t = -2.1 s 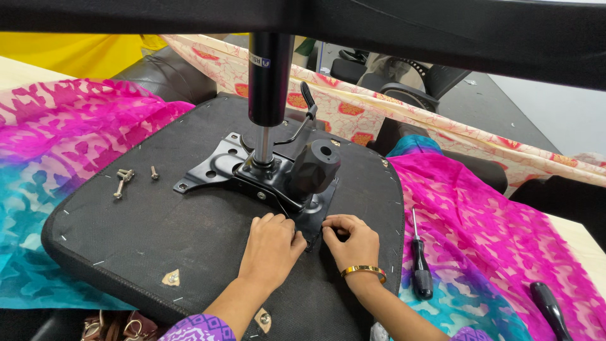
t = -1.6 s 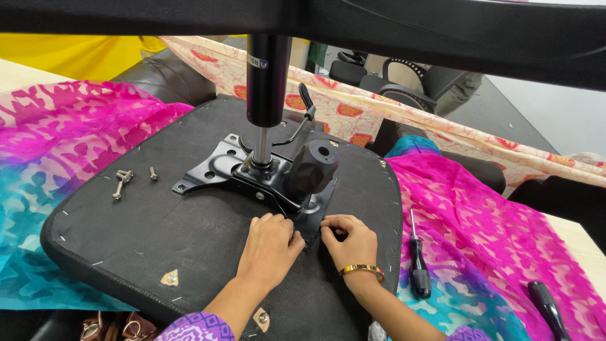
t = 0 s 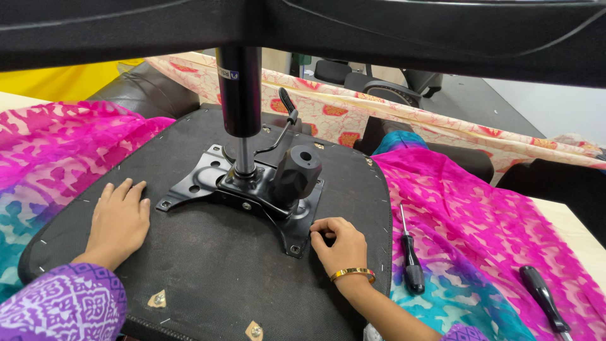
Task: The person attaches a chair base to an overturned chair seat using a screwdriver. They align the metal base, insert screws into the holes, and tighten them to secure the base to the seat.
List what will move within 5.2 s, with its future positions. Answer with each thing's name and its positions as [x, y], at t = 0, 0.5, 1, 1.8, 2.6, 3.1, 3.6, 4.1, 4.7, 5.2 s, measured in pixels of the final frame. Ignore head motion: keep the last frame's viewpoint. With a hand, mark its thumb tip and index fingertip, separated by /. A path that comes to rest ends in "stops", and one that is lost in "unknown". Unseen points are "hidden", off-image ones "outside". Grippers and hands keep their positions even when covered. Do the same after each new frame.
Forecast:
silver screw: [271, 244] [271, 244] [271, 244] [271, 244] [271, 244] [271, 244] [271, 244] [271, 244] [271, 244] [272, 256]
left hand: [148, 201]/[141, 180] [157, 229]/[156, 207] [232, 244]/[218, 216] [258, 271]/[249, 221] [228, 221]/[186, 182] [226, 227]/[191, 190] [231, 228]/[195, 192] [230, 231]/[194, 195] [227, 232]/[194, 194] [265, 265]/[256, 247]
right hand: [314, 233]/[315, 230] [314, 235]/[314, 230] [315, 258]/[313, 232] [310, 267]/[313, 244] [280, 270]/[292, 240] [292, 259]/[298, 243] [287, 255]/[297, 240] [287, 254]/[295, 241] [285, 260]/[289, 235] [278, 266]/[277, 256]

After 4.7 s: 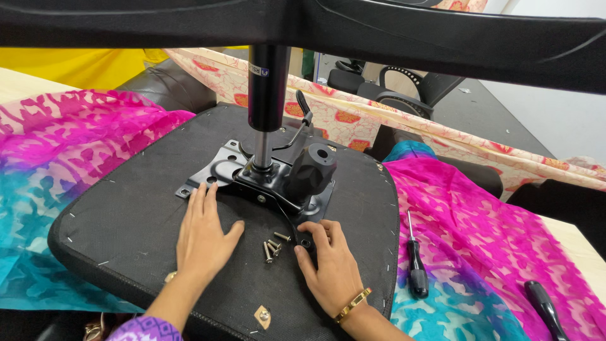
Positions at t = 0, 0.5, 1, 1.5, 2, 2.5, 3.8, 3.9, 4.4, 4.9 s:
silver screw: [282, 237] [284, 247] [311, 232] [308, 237] [305, 238] hidden [303, 238] stops
silver screw: [274, 243] [274, 243] [270, 244] [271, 243] [223, 213] [183, 188] stops
left hand: [242, 221]/[214, 182] [278, 254]/[270, 236] [275, 247]/[273, 239] [275, 245]/[272, 239] [215, 187]/[212, 190] [179, 184]/[178, 182] [184, 180]/[176, 186] [181, 178]/[174, 185] stops
right hand: [298, 251]/[303, 227] [291, 256]/[290, 246] [320, 231]/[320, 228] [312, 231]/[309, 228] [297, 241]/[308, 237] [298, 237]/[307, 237] [305, 230]/[308, 234] stops

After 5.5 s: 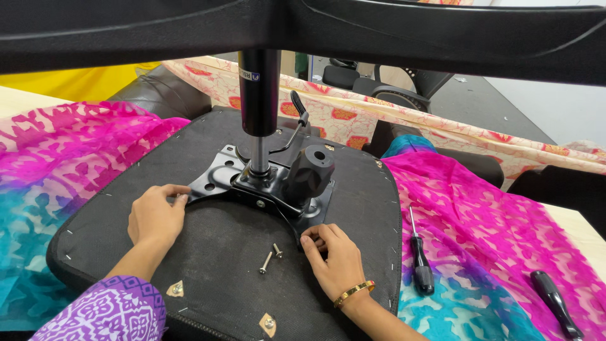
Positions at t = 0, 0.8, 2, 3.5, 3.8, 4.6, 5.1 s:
left hand: [183, 198]/[184, 192] [180, 191]/[175, 198] [189, 193]/[178, 195] [186, 199]/[180, 196] [187, 196]/[185, 187] [198, 197]/[189, 180] [300, 273]/[287, 245]

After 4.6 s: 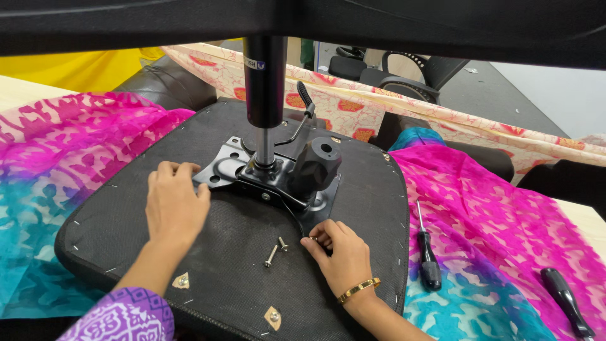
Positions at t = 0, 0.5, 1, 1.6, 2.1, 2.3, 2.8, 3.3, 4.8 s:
left hand: [206, 187]/[197, 170] [306, 265]/[293, 236] [298, 257]/[294, 248] [286, 248]/[288, 242] [281, 242]/[280, 232] [298, 241]/[296, 237] [300, 236]/[295, 223] [282, 218]/[279, 211] [288, 225]/[286, 215]
right hand: [304, 240]/[316, 238] [305, 230]/[320, 234] [308, 233]/[316, 232] [310, 229]/[312, 226] [304, 246]/[302, 223] [303, 245]/[298, 226] [315, 231]/[306, 219] [349, 171]/[351, 165] [340, 173]/[345, 168]

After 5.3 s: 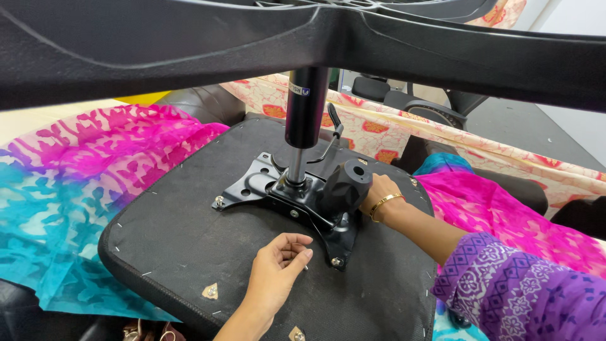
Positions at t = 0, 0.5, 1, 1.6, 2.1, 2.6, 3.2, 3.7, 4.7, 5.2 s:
silver screw: [305, 266] [305, 264] [305, 257] [307, 255] [308, 254] [336, 237] [366, 219] hidden hidden hidden
left hand: [312, 251]/[312, 244] [308, 252]/[308, 242] [308, 244]/[312, 239] [293, 250]/[304, 238] [295, 243]/[302, 238] [285, 250]/[290, 228] [291, 245]/[295, 229] [297, 245]/[299, 231] stops
right hand: [356, 196]/[363, 195] [359, 181]/[365, 179] [331, 243]/[326, 239] [303, 259]/[301, 247] [306, 261]/[299, 238] [308, 258]/[302, 249] [369, 221]/[366, 208] [364, 210]/[362, 203] [365, 190]/[365, 186] [364, 194]/[368, 194]

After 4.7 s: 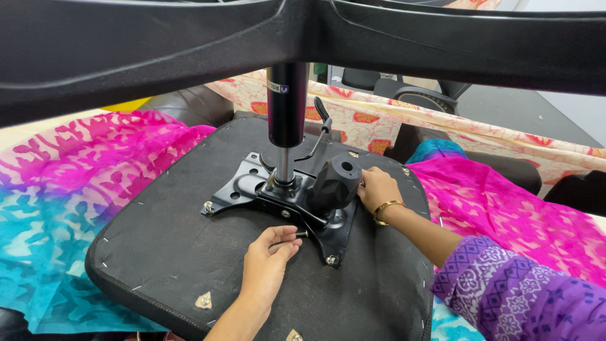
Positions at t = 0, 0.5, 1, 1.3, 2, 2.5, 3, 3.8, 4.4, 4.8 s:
long silver screw: [299, 235] [301, 234] [300, 234] [300, 234] [300, 232] [243, 186] [242, 164] [252, 168] stops
left hand: [289, 246]/[294, 230] [289, 246]/[295, 231] [288, 246]/[294, 232] [292, 244]/[295, 228] [297, 237]/[291, 235] [242, 188]/[244, 179] [245, 166]/[238, 161] [254, 169]/[251, 163] stops
right hand: [359, 184]/[359, 181] [359, 188]/[362, 188] [357, 188]/[360, 190] [360, 184]/[364, 185] [336, 230]/[338, 233] [270, 281]/[272, 271] [274, 285]/[272, 275] [275, 281]/[273, 272] stops

